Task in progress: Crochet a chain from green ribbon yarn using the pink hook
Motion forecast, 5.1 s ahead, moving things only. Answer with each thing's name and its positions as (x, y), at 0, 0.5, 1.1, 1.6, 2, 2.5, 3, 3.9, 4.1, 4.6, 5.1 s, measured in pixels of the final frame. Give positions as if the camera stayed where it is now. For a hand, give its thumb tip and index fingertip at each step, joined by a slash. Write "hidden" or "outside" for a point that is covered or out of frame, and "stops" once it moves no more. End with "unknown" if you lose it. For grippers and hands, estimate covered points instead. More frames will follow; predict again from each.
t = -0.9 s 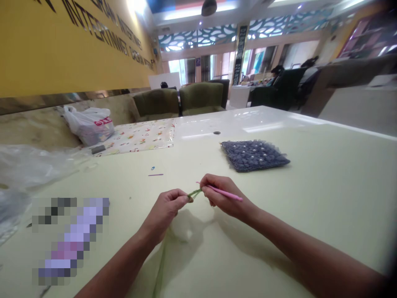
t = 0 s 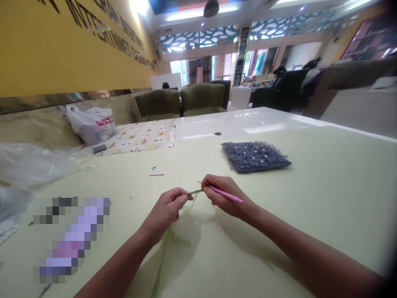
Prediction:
pink crochet hook: (221, 192) (221, 193) (221, 192) (221, 194) (222, 197) (223, 199) (221, 199) (220, 201) (218, 202) (217, 200) (215, 201)
green ribbon yarn chain: (192, 195) (193, 195) (195, 196) (194, 196) (193, 197) (193, 198) (191, 198) (194, 198) (192, 200) (182, 216) (184, 218)
left hand: (189, 195)/(192, 202) (191, 198)/(194, 201) (193, 196)/(196, 203) (191, 196)/(193, 205) (188, 196)/(191, 207) (187, 196)/(192, 210) (185, 195)/(192, 206) (194, 196)/(196, 200) (192, 197)/(193, 203) stops
right hand: (206, 189)/(205, 194) (207, 190)/(205, 195) (207, 189)/(205, 195) (205, 189)/(204, 195) (205, 189)/(204, 195) (205, 189)/(204, 195) (204, 191)/(203, 196) (202, 192)/(200, 198) (201, 194)/(199, 199) (198, 196)/(194, 195) (196, 196)/(196, 196)

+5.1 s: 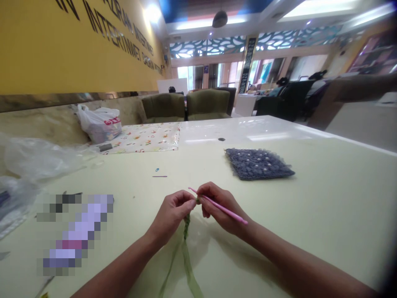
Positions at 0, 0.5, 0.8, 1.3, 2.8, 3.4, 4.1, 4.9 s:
pink crochet hook: (218, 205) (218, 201) (218, 200) (219, 196) (218, 195) (218, 198) (218, 200) (218, 203)
green ribbon yarn chain: (187, 219) (185, 213) (184, 214) (186, 217) (199, 214) (193, 212) (197, 196) (190, 213)
left hand: (196, 200)/(197, 206) (194, 198)/(196, 203) (194, 199)/(200, 197) (198, 202)/(203, 193) (175, 186)/(175, 179) (181, 193)/(186, 193) (191, 196)/(198, 193) (191, 194)/(192, 185)
right hand: (200, 199)/(200, 199) (200, 195)/(199, 198) (200, 194)/(200, 199) (202, 190)/(203, 198) (201, 190)/(202, 197) (202, 191)/(202, 197) (201, 192)/(200, 199) (200, 195)/(200, 200)

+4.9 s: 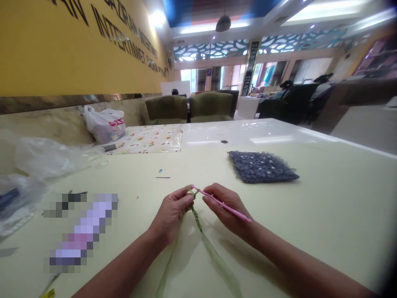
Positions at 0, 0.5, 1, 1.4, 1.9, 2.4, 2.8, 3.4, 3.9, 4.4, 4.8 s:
pink crochet hook: (222, 204) (224, 205) (226, 210) (229, 204) (228, 204) (220, 217) (220, 215) (222, 219) (221, 219) (221, 221) (217, 222)
green ribbon yarn chain: (195, 214) (193, 215) (192, 214) (192, 214) (192, 215) (194, 214) (196, 220) (198, 216) (200, 223) (201, 230) (202, 223)
left hand: (196, 195)/(197, 186) (193, 195)/(188, 178) (192, 194)/(188, 180) (192, 194)/(185, 177) (193, 195)/(182, 172) (193, 195)/(182, 173) (196, 198)/(186, 174) (194, 195)/(193, 178) (201, 205)/(194, 179) (202, 210)/(199, 184) (200, 202)/(201, 186)
right hand: (205, 197)/(204, 201) (208, 198)/(209, 207) (208, 203)/(208, 211) (211, 199)/(211, 207) (210, 199)/(211, 208) (206, 204)/(209, 212) (205, 202)/(197, 197) (205, 203)/(194, 196) (204, 206)/(198, 206) (205, 209)/(201, 212) (205, 204)/(208, 214)

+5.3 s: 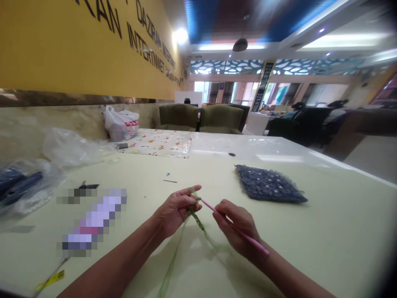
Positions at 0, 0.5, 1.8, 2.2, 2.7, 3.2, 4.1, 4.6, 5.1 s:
pink crochet hook: (231, 223) (231, 221) (221, 233) (232, 230) (232, 221) (238, 219) (230, 225) (223, 232) (234, 226)
green ribbon yarn chain: (197, 219) (209, 229) (204, 232) (194, 227) (203, 234) (202, 214) (200, 231) (205, 236) (198, 231)
left hand: (196, 201)/(202, 188) (210, 214)/(215, 201) (207, 211)/(207, 192) (198, 204)/(202, 186) (209, 214)/(212, 196) (204, 202)/(212, 201) (209, 213)/(199, 182) (210, 212)/(207, 191) (204, 208)/(199, 180)
right hand: (216, 213)/(219, 223) (214, 209)/(206, 204) (213, 213)/(212, 220) (215, 216)/(214, 223) (215, 209)/(207, 205) (219, 207)/(209, 199) (212, 214)/(202, 207) (213, 212)/(211, 219) (216, 213)/(211, 215)

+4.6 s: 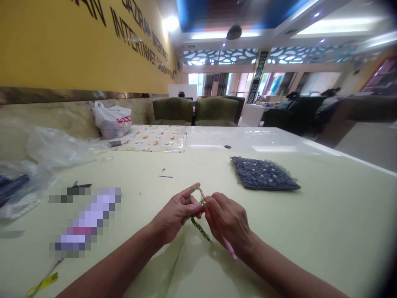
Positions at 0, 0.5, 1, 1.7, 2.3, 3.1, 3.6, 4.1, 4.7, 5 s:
pink crochet hook: (218, 223) (228, 217) (227, 217) (222, 221) (214, 227) (230, 212) (233, 215) (233, 214) (228, 216) (222, 223)
green ribbon yarn chain: (200, 228) (193, 224) (199, 225) (194, 233) (192, 229) (183, 223) (193, 224) (192, 222) (194, 223) (198, 229)
left hand: (205, 205)/(202, 184) (198, 202)/(193, 174) (200, 203)/(193, 174) (200, 205)/(187, 174) (200, 204)/(197, 181) (191, 199)/(196, 178) (198, 202)/(201, 182) (198, 202)/(200, 181) (200, 207)/(194, 171) (203, 208)/(189, 172)
right hand: (208, 205)/(206, 211) (210, 205)/(205, 208) (207, 205)/(200, 209) (206, 209)/(198, 208) (207, 207)/(204, 211) (211, 203)/(210, 212) (212, 203)/(201, 202) (213, 203)/(204, 208) (209, 208)/(201, 211) (205, 209)/(201, 210)

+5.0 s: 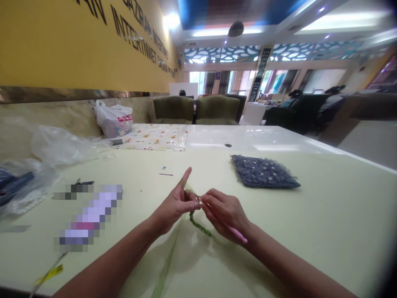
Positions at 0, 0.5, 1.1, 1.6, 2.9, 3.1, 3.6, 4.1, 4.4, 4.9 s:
pink crochet hook: (220, 219) (220, 215) (217, 217) (214, 216) (223, 210) (223, 211) (220, 217) (215, 218) (222, 221) (223, 219)
green ribbon yarn chain: (197, 224) (200, 224) (198, 220) (199, 217) (195, 219) (196, 214) (198, 226) (198, 220) (195, 225) (194, 223)
left hand: (202, 204)/(189, 169) (203, 204)/(192, 175) (201, 199)/(191, 176) (202, 199)/(193, 178) (201, 201)/(204, 186) (198, 196)/(203, 186) (201, 205)/(203, 184) (201, 201)/(200, 185) (196, 199)/(200, 180) (199, 202)/(199, 178)
right hand: (204, 205)/(200, 206) (206, 203)/(205, 210) (205, 203)/(206, 210) (205, 201)/(207, 210) (207, 200)/(197, 195) (207, 200)/(197, 196) (204, 203)/(196, 201) (205, 201)/(203, 204) (207, 204)/(206, 211) (206, 204)/(205, 211)

